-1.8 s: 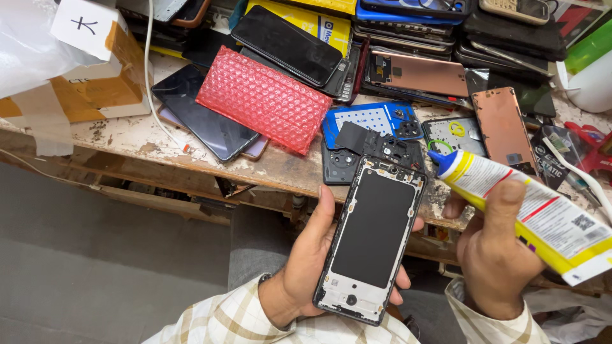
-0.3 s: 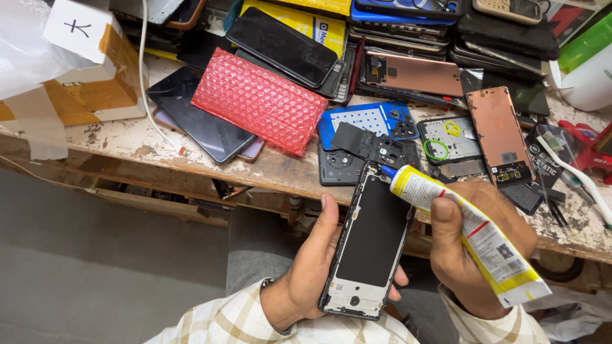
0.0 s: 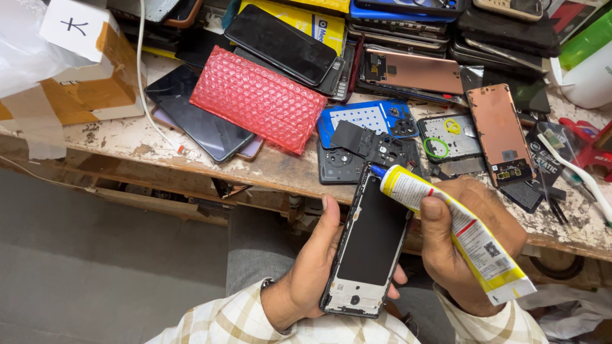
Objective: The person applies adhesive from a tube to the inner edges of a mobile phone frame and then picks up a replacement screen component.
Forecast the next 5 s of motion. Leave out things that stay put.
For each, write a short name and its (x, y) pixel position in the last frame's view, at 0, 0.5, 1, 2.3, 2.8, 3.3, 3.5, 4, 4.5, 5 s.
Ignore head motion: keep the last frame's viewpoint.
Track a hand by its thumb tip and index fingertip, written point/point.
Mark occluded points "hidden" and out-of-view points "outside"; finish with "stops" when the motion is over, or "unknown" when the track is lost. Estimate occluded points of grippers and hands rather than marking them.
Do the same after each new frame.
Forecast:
open phone frame: (368, 241) (366, 241) (365, 243) (365, 244) (364, 244) (364, 243) (364, 243) (362, 243) (354, 234) (353, 232)
yellow and white adhesive tube: (459, 226) (536, 220) (513, 243) (481, 244) (480, 244) (486, 245) (484, 244) (489, 249) (510, 247) (461, 238)
left hand: (323, 200)/(401, 228) (316, 194)/(409, 219) (315, 196)/(410, 220) (315, 199)/(407, 219) (314, 199)/(407, 219) (311, 197)/(407, 217) (310, 197)/(407, 217) (308, 197)/(405, 217) (301, 198)/(386, 197) (304, 213)/(378, 206)
right hand: (429, 189)/(432, 192) (515, 200)/(506, 192) (486, 210)/(481, 214) (456, 208)/(459, 213) (452, 208)/(460, 211) (457, 211)/(470, 208) (455, 210)/(465, 210) (457, 212)/(466, 210) (485, 219)/(477, 216) (434, 207)/(436, 206)

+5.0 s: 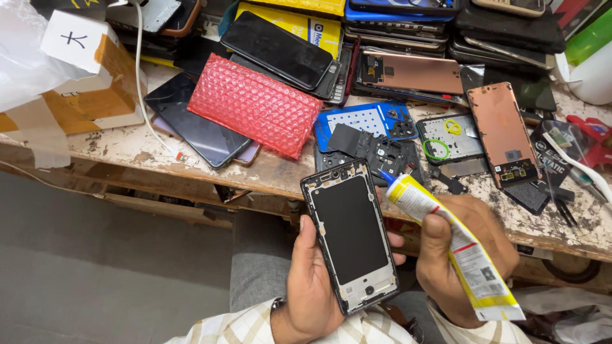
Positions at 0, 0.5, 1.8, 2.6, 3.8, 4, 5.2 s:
open phone frame: (350, 236) hidden (346, 237) (342, 236) (338, 235) (342, 238) (338, 231)
yellow and white adhesive tube: (459, 241) (452, 232) (443, 240) (460, 245) (448, 257) (449, 243) (461, 257)
right hand: (431, 210)/(434, 208) (421, 204)/(424, 194) (413, 208)/(417, 201) (431, 213)/(426, 213) (420, 219)/(425, 216) (420, 212)/(421, 211) (430, 224)/(431, 224)

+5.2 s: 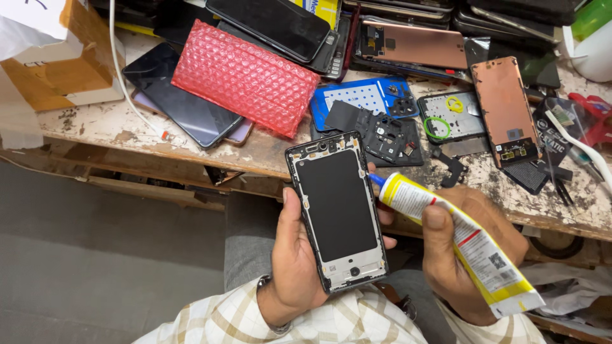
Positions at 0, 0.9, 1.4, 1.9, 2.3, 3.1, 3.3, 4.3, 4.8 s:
open phone frame: (337, 211) (328, 203) (328, 202) (323, 197) (319, 194) (310, 193) (313, 194) (314, 196) (306, 187)
yellow and white adhesive tube: (463, 235) (460, 241) (460, 239) (456, 245) (456, 248) (438, 256) (436, 255) (440, 252) (449, 268)
left hand: (285, 185)/(362, 166) (276, 182)/(346, 154) (275, 179)/(344, 153) (271, 176)/(334, 147) (267, 176)/(331, 145) (254, 182)/(321, 146) (258, 184)/(324, 149) (262, 185)/(324, 151) (252, 177)/(323, 145)
right hand: (433, 202)/(433, 202) (428, 206)/(428, 209) (427, 208)/(428, 211) (421, 213)/(423, 218) (420, 216)/(424, 222) (408, 222)/(414, 231) (407, 218)/(414, 227) (412, 217)/(417, 222) (417, 231)/(423, 238)

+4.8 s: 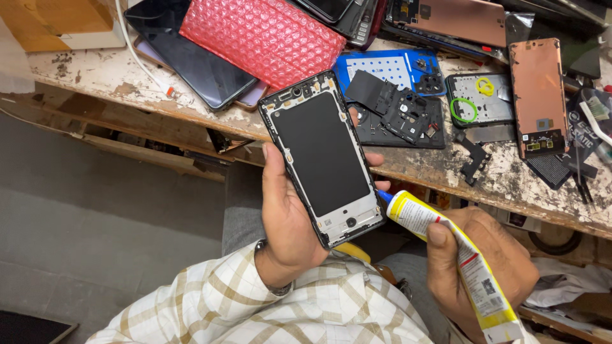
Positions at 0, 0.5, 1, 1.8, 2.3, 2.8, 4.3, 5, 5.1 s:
open phone frame: (322, 159) (322, 158) (318, 153) (317, 154) (316, 153) (312, 148) (314, 150) (316, 150) (319, 151)
yellow and white adhesive tube: (465, 255) (468, 254) (470, 257) (457, 251) (458, 253) (474, 265) (477, 263) (483, 268) (493, 269)
left hand: (265, 143)/(344, 115) (264, 142)/(340, 110) (260, 139)/(340, 108) (258, 144)/(338, 115) (259, 146)/(343, 121) (255, 143)/(334, 117) (260, 137)/(335, 116) (262, 132)/(335, 104) (264, 128)/(336, 101)
right hand: (435, 215)/(440, 222) (436, 213)/(440, 220) (439, 215)/(444, 224) (430, 212)/(436, 218) (429, 213)/(434, 217) (442, 223)/(447, 232) (443, 223)/(448, 237) (449, 230)/(453, 241) (458, 230)/(460, 242)

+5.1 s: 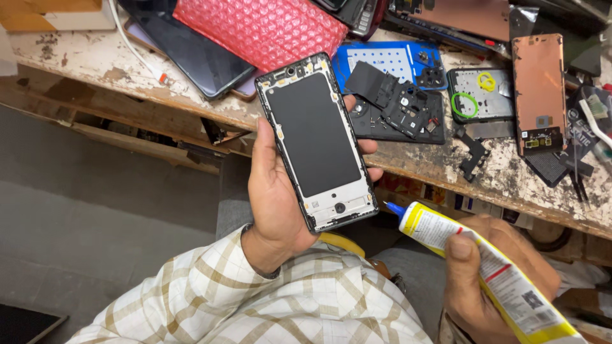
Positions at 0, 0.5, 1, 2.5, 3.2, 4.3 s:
open phone frame: (317, 143) (317, 142) (314, 142) (339, 162) (349, 181) (352, 184)
yellow and white adhesive tube: (490, 267) (483, 265) (477, 261) (516, 263) (500, 258) (489, 248)
left hand: (260, 118)/(335, 91) (258, 120)/(336, 93) (257, 124)/(336, 95) (290, 122)/(363, 108) (313, 137)/(381, 141) (316, 138)/(384, 145)
right hand: (455, 226)/(457, 239) (449, 228)/(452, 242) (445, 223)/(448, 237) (481, 232)/(478, 232) (455, 225)/(453, 225) (451, 215)/(455, 218)

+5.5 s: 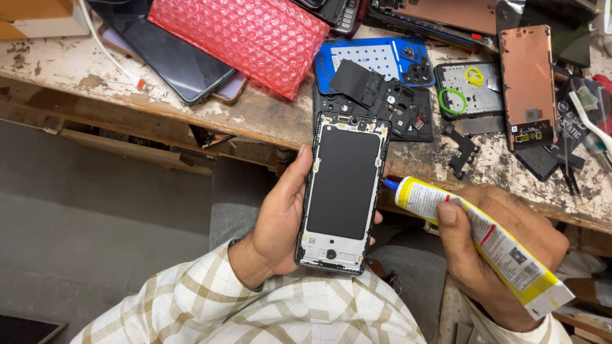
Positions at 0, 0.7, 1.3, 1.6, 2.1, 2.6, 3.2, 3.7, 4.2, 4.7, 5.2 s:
open phone frame: (342, 192) (344, 195) (345, 197) (345, 200) (344, 199) (345, 201) (344, 200) (341, 197) (342, 193) (350, 201) (351, 204)
yellow and white adhesive tube: (483, 233) (486, 229) (489, 213) (491, 207) (496, 204) (498, 198) (496, 193) (535, 195) (511, 189) (465, 188) (439, 185)
left hand: (303, 148)/(371, 162) (305, 150)/(373, 167) (306, 153)/(375, 163) (307, 153)/(376, 168) (307, 153)/(376, 168) (307, 154)/(377, 169) (307, 153)/(376, 167) (304, 150)/(374, 160) (305, 143)/(375, 162) (313, 156)/(378, 176) (318, 162)/(380, 186)
right hand: (445, 196)/(453, 203) (450, 193)/(453, 197) (455, 176)/(461, 191) (456, 171)/(461, 184) (462, 164)/(465, 180) (465, 164)/(472, 175) (465, 156)/(469, 167) (500, 169)/(494, 168) (479, 168)/(473, 158) (435, 157)/(441, 159) (410, 154)/(413, 150)

